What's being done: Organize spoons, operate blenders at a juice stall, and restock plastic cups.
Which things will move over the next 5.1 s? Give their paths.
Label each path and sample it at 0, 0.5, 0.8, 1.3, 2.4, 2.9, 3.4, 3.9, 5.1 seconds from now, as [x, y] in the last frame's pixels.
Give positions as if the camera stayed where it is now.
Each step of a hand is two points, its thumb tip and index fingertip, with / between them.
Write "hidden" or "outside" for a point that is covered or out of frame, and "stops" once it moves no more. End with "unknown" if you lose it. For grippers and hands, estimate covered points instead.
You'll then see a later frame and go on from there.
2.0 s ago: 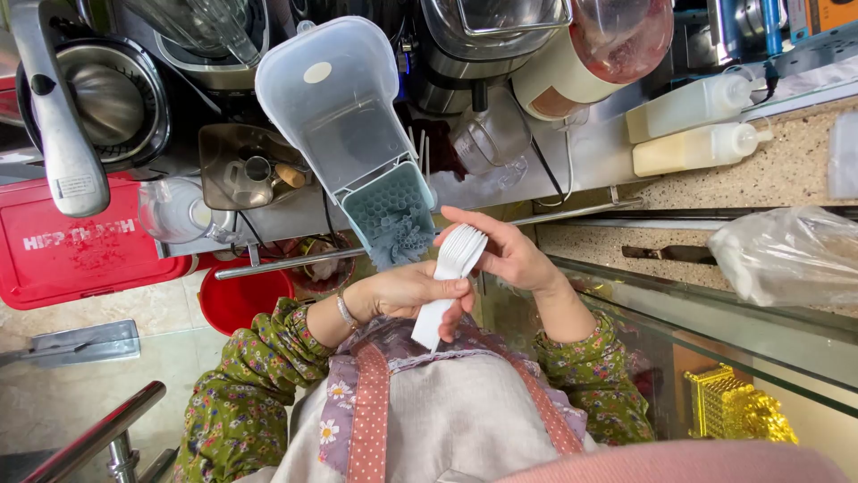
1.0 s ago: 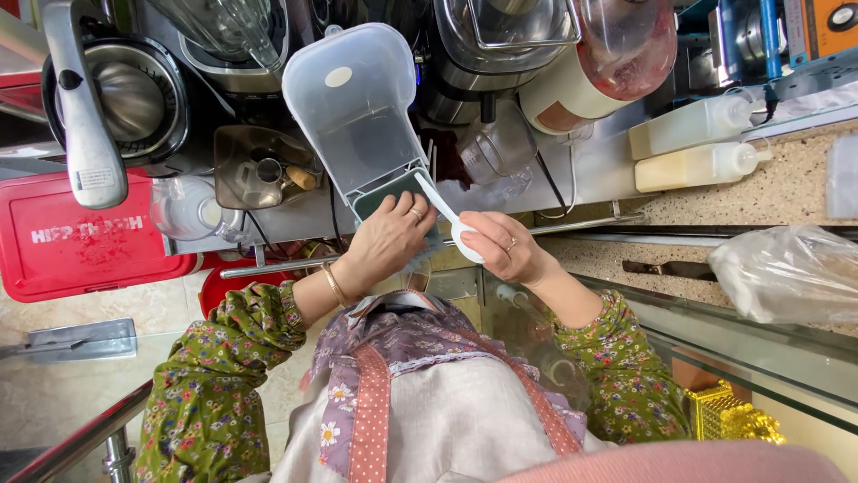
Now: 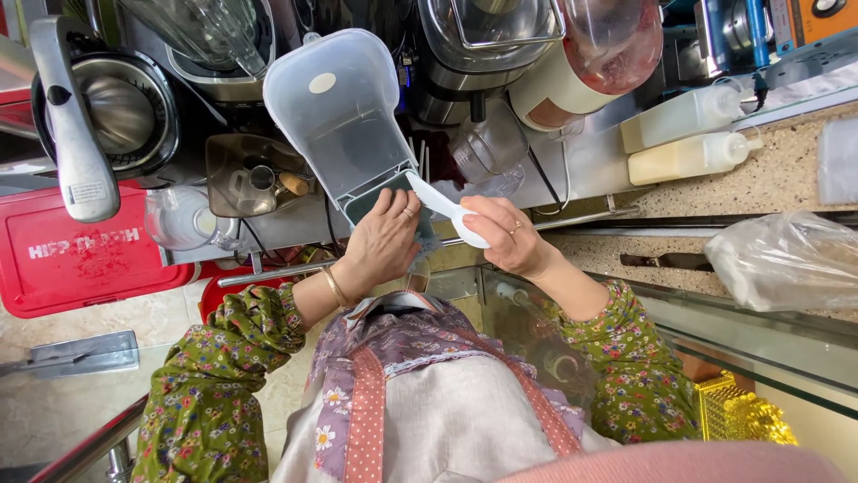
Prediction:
thick bunch of white plastic spoons: [448, 209] [441, 221] [424, 206] [412, 207] stops
thin bunch of white plastic spoons: [422, 161] [422, 161] [422, 161] [422, 161] [422, 161] [422, 161] [428, 160] [418, 282] [397, 230]
blue utensil holder with translucent lid: [362, 170] [356, 173] [350, 172] [345, 177] [343, 172] [352, 171] [353, 166] [353, 166] [351, 174]
left hand: [417, 246]/[407, 201] [419, 244]/[403, 217] [404, 242]/[399, 215] [405, 250]/[400, 224] [399, 261]/[399, 235] [393, 252]/[398, 234] [372, 256]/[372, 238] [422, 284]/[441, 292] [330, 220]/[281, 179]
right hand: [467, 224]/[471, 216] [461, 242]/[467, 236] [447, 233]/[446, 229] [426, 221]/[412, 203] [414, 213]/[405, 198] [450, 202]/[453, 195] [422, 189]/[435, 185] [449, 276]/[448, 259] [434, 229]/[427, 225]

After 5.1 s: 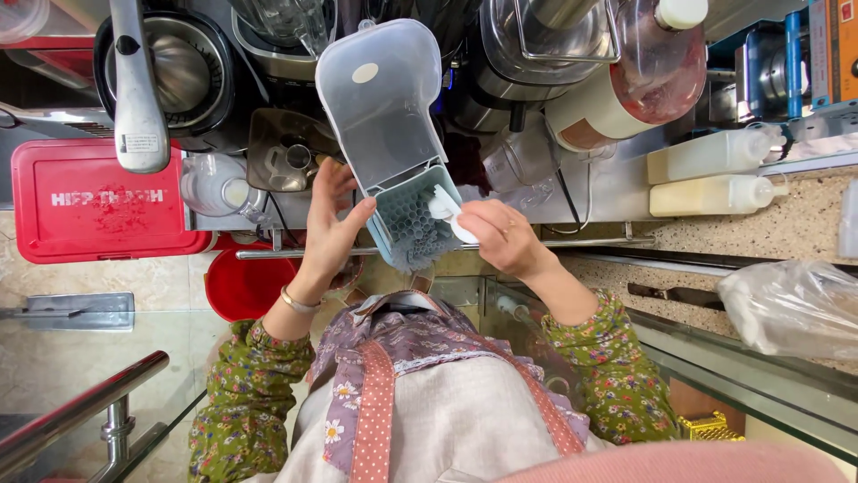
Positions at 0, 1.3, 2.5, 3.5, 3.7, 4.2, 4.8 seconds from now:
blue utensil holder with translucent lid: [397, 161] [427, 222] outside outside outside outside outside
black citrus press with silver lever: [164, 75] [164, 75] [164, 75] [164, 75] [164, 75] [169, 80] [163, 52]
left hand: [368, 202]/[326, 157] [399, 263]/[399, 251] unknown
right hand: [472, 224]/[468, 218] [485, 223]/[451, 222] outside outside outside [180, 41]/[172, 23] [217, 117]/[226, 94]

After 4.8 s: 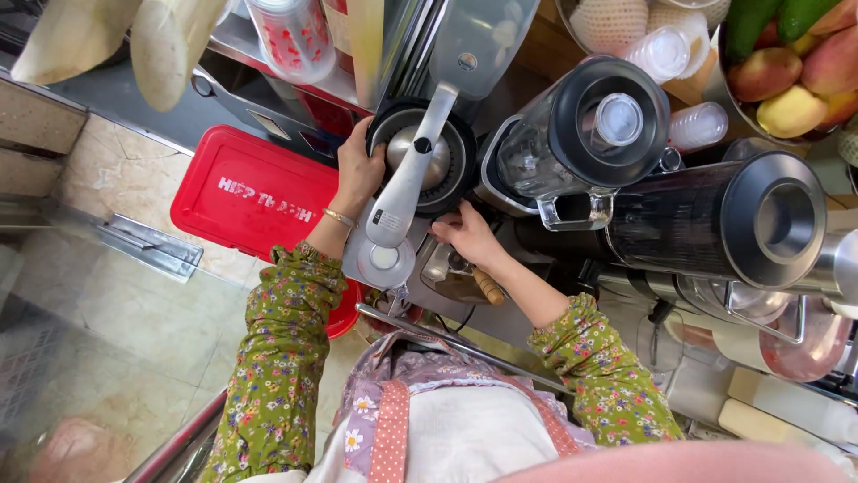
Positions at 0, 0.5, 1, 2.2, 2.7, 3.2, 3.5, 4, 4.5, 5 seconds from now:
brown translucent container holding tools: [459, 272] [465, 273] [466, 264] [471, 291] [476, 273] stops
small clear measuring cup: [385, 259] [385, 259] [379, 263] [381, 239] stops
glass blender with black lid: [579, 137] [579, 137] [579, 137] [579, 137] [563, 137] [558, 138] [549, 145] [562, 146] [557, 150] [561, 178]
left hand: [381, 143]/[373, 115] [374, 141]/[367, 116] [343, 211]/[322, 196] [406, 308]/[407, 291] [497, 193]/[470, 165] [517, 196]/[516, 189] [506, 208]/[469, 181] [496, 100]/[502, 91] [527, 101]/[528, 95] [514, 94]/[518, 120]
right hand: [436, 226]/[444, 203] [429, 303]/[418, 270] [406, 276]/[406, 272] [475, 340]/[463, 320] [557, 194]/[550, 174] [566, 141]/[567, 122] [597, 149]/[595, 129] [645, 208]/[634, 187] [669, 226]/[652, 205] [570, 166]/[556, 149]

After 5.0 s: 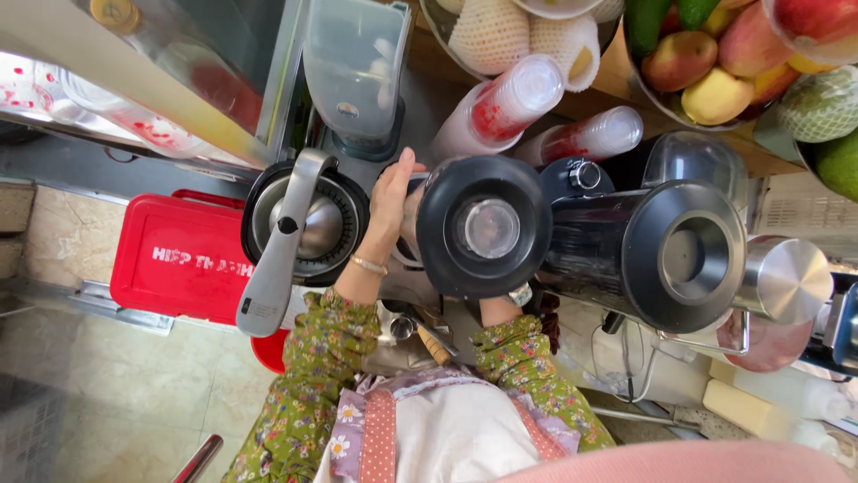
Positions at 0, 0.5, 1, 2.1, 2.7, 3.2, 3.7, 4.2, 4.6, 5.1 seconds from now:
glass blender with black lid: [477, 225] [458, 191] [458, 186] [449, 218] stops
tall stack of red-printed plastic cups: [504, 107] [504, 107] [504, 107] [504, 107] [526, 123] [463, 100] [469, 90] stops
short stack of red-printed plastic cups: [587, 140] [587, 140] [587, 140] [587, 140] [587, 140] [570, 144] [507, 146] [512, 153] stops
tall black slow juicer: [643, 251] [643, 251] [643, 251] [643, 251] [643, 251] [643, 251] [643, 251] [643, 251] [643, 251] [585, 230]
left hand: [405, 152]/[424, 169] [389, 126]/[418, 156] [379, 215]/[383, 193] [353, 382]/[341, 343] [515, 155]/[577, 87] [476, 118]/[518, 56] [479, 118]/[528, 37] [467, 314]/[476, 292] [511, 343]/[508, 302] [509, 193]/[516, 173]
right hand: [488, 208]/[473, 189] [477, 216]/[463, 201] [469, 233]/[460, 218] [696, 410]/[720, 383] [628, 188]/[663, 101] [592, 166]/[593, 113] [532, 171]/[507, 106] [802, 259]/[761, 214] [607, 322]/[601, 284] [577, 260]/[560, 240]

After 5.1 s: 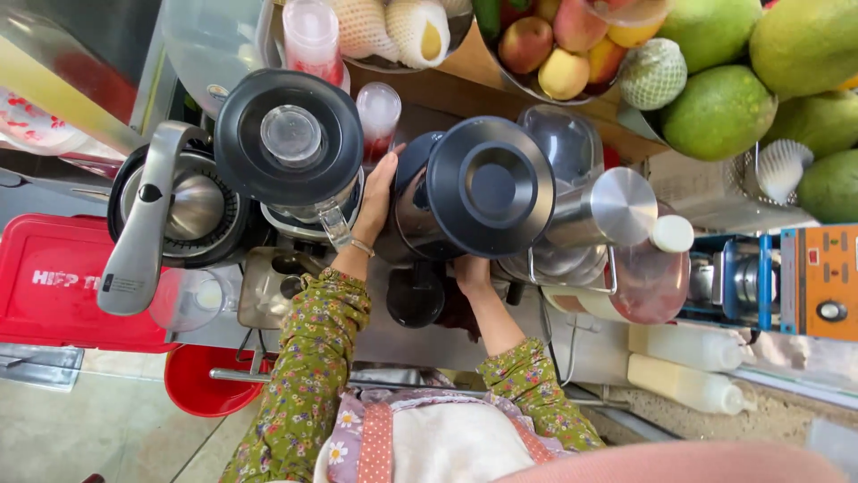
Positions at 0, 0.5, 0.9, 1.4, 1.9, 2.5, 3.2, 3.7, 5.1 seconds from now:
tall black slow juicer: [469, 190] [482, 213] [472, 203] [468, 196] [468, 187] [466, 183] [442, 183] stops
black plastic cup: [416, 295] [416, 295] [416, 295] [416, 295] [416, 295] [416, 295] [410, 296] [389, 284] [391, 283]
left hand: [389, 156]/[399, 143] [405, 171]/[406, 150] [404, 158]/[408, 144] [397, 167]/[403, 148] [389, 182]/[392, 154] [387, 178]/[393, 153] [395, 313]/[379, 292] [381, 307]/[364, 287] [463, 208]/[479, 207]
right hand: [479, 231]/[464, 217] [470, 230]/[456, 217] [459, 237]/[452, 224] [458, 241]/[453, 226] [467, 230]/[453, 216] [465, 228]/[454, 214] [430, 303]/[431, 271] [413, 285]/[410, 267] [589, 257]/[575, 239]

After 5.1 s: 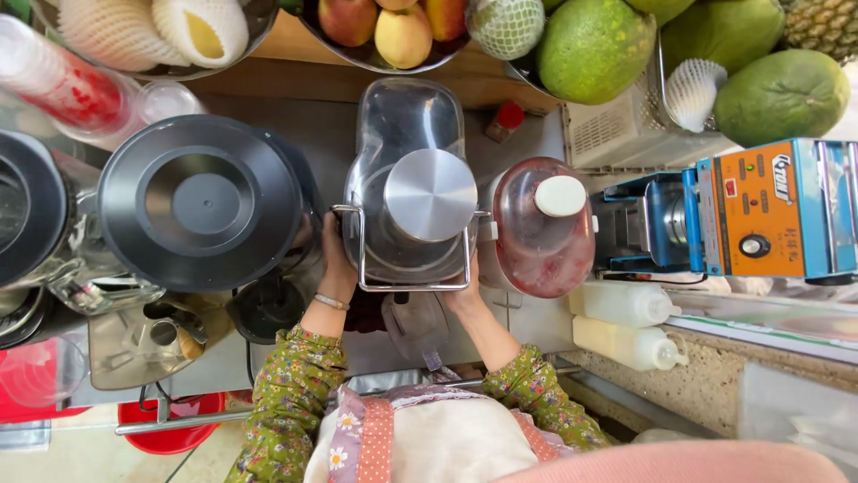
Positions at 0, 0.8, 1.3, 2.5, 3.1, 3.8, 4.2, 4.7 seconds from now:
dark red cloth: [366, 311] [366, 311] [334, 344] [344, 331] [344, 331] [344, 331] hidden hidden
white juicer with red-stained lid: [539, 228] [539, 228] [539, 228] [544, 224] [528, 226] [529, 226] [522, 228] [515, 243]
left hand: [332, 214]/[350, 209] [352, 270]/[356, 258] [330, 373]/[337, 350] [477, 223]/[479, 209] [468, 231]/[473, 223] [465, 232]/[467, 225] [463, 236]/[466, 231] [458, 247]/[454, 233]
right hand: [470, 244]/[458, 224] [464, 273]/[451, 260] [432, 337]/[428, 316] [581, 234]/[564, 214] [634, 235]/[636, 240] [574, 259]/[561, 245] [613, 161]/[620, 153] [543, 162]/[543, 159]

